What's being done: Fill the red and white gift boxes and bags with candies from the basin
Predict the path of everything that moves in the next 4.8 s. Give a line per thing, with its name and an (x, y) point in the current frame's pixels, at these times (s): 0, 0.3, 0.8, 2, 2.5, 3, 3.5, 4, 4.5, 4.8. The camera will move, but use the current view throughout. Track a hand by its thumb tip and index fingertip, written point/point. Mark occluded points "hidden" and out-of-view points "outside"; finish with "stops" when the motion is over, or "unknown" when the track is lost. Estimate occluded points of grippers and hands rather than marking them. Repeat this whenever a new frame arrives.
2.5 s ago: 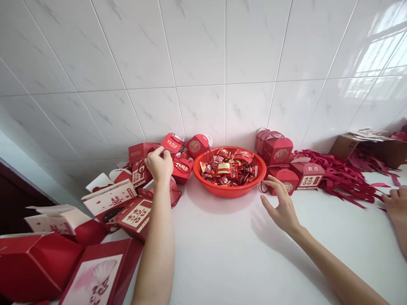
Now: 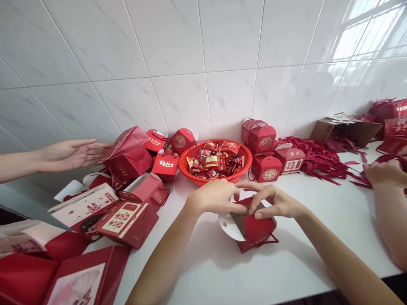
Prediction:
small red gift box with gold emblem and cord handles: (253, 226) (242, 225) (234, 215) (231, 210) stops
left hand: (248, 214)/(235, 209) (222, 195)/(216, 206) (208, 191)/(218, 189) (220, 203)/(216, 194) (209, 182)/(213, 174) unknown
right hand: (254, 218)/(249, 216) (261, 221)/(261, 222) (250, 219)/(236, 185) (245, 207)/(237, 177) (252, 178)/(246, 174) (249, 177)/(246, 174) (247, 177)/(244, 174) (246, 178)/(244, 175) (233, 160)/(233, 158) (222, 161)/(224, 159)

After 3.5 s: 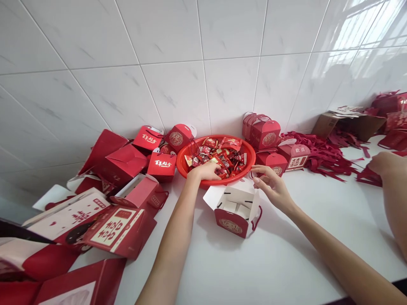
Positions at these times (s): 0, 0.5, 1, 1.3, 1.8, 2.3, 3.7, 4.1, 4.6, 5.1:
handful of red-wrapped candies: hidden hidden hidden hidden hidden (219, 149) (227, 155) (227, 161) (227, 153) (236, 151)
left hand: (219, 181)/(222, 174) (225, 174)/(232, 162) (230, 162)/(228, 144) (227, 158)/(226, 143) (222, 154)/(225, 145) (221, 150)/(224, 142) (219, 158)/(220, 150) (224, 151)/(225, 145) (228, 160)/(228, 145) (225, 175)/(229, 176)
right hand: (255, 177)/(251, 173) (253, 178)/(250, 175) (237, 159)/(237, 156) (226, 160)/(227, 157) (230, 159)/(229, 158) (218, 163)/(219, 157) (228, 159)/(226, 151) (224, 164)/(224, 155) (222, 155)/(224, 151) (234, 145)/(238, 143)

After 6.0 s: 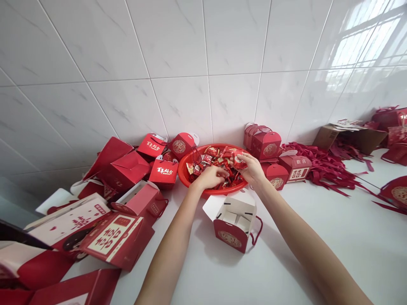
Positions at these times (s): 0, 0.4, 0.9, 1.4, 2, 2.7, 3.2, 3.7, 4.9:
left hand: (220, 179)/(228, 176) (219, 190)/(224, 189) (218, 190)/(223, 193) (217, 180)/(220, 182) (225, 165)/(223, 162) (215, 163)/(215, 163) (226, 186)/(226, 186) (225, 191)/(231, 188) (224, 167)/(227, 160)

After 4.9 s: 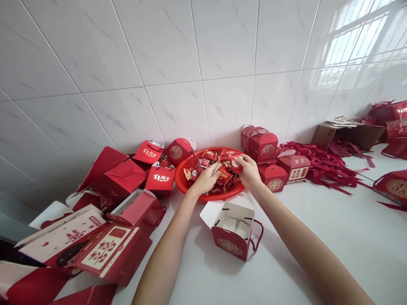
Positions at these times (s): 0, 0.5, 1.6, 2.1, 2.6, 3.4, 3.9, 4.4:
left hand: (221, 171)/(224, 164) (219, 164)/(222, 171) (232, 181)/(235, 179) (228, 182)/(225, 181) (227, 173)/(225, 165) (220, 163)/(222, 169) (224, 182)/(232, 181) (231, 189)/(231, 187)

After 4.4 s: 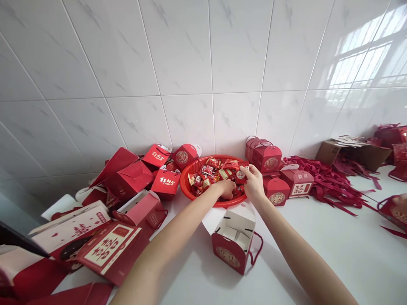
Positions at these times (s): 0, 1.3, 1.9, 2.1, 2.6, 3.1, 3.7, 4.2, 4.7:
small red gift box with gold emblem and cord handles: (232, 245) (232, 245) (232, 245) (232, 245) (232, 245) (233, 248) (233, 251) (236, 250) (237, 253)
handful of red-wrapped candies: (241, 175) (245, 173) (246, 174) (246, 173) (246, 171) (238, 195) (231, 234) (233, 248) hidden
left hand: (233, 198)/(234, 196) (227, 204)/(232, 203) (236, 185)/(236, 178) (232, 187)/(235, 174) (227, 178)/(230, 169) (220, 232)/(217, 219) (213, 249)/(212, 224) (217, 255)/(216, 221) (231, 276)/(229, 246)
right hand: (240, 166)/(243, 167) (243, 166)/(248, 167) (243, 165)/(248, 167) (243, 164)/(248, 166) (244, 163)/(248, 164) (230, 196)/(230, 197) (230, 223)/(225, 227) (255, 234)/(245, 210) (249, 240)/(237, 212)

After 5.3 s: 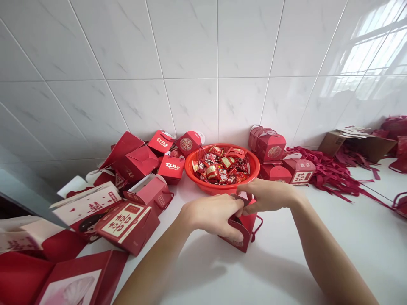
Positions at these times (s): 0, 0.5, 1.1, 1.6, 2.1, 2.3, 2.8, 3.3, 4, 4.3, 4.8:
small red gift box with gold emblem and cord handles: (239, 228) (237, 228) (237, 228) (233, 228) (232, 229) (235, 221) (248, 214) (305, 172) (288, 160) (278, 163) (277, 165)
left hand: (243, 242)/(237, 223) (244, 228)/(250, 204) (240, 226)/(239, 213) (240, 230)/(226, 213) (238, 223)/(229, 209) (248, 195)/(248, 181) (270, 210)/(264, 164) (267, 202)/(270, 191) (284, 207)/(277, 185) stops
right hand: (244, 213)/(241, 203) (247, 212)/(246, 199) (252, 221)/(245, 215) (256, 220)/(255, 217) (245, 205)/(244, 200) (244, 187)/(246, 179) (242, 185)/(243, 190) (328, 125)/(331, 129) (327, 123)/(322, 131) (291, 135)/(287, 139) (270, 154)/(281, 149)

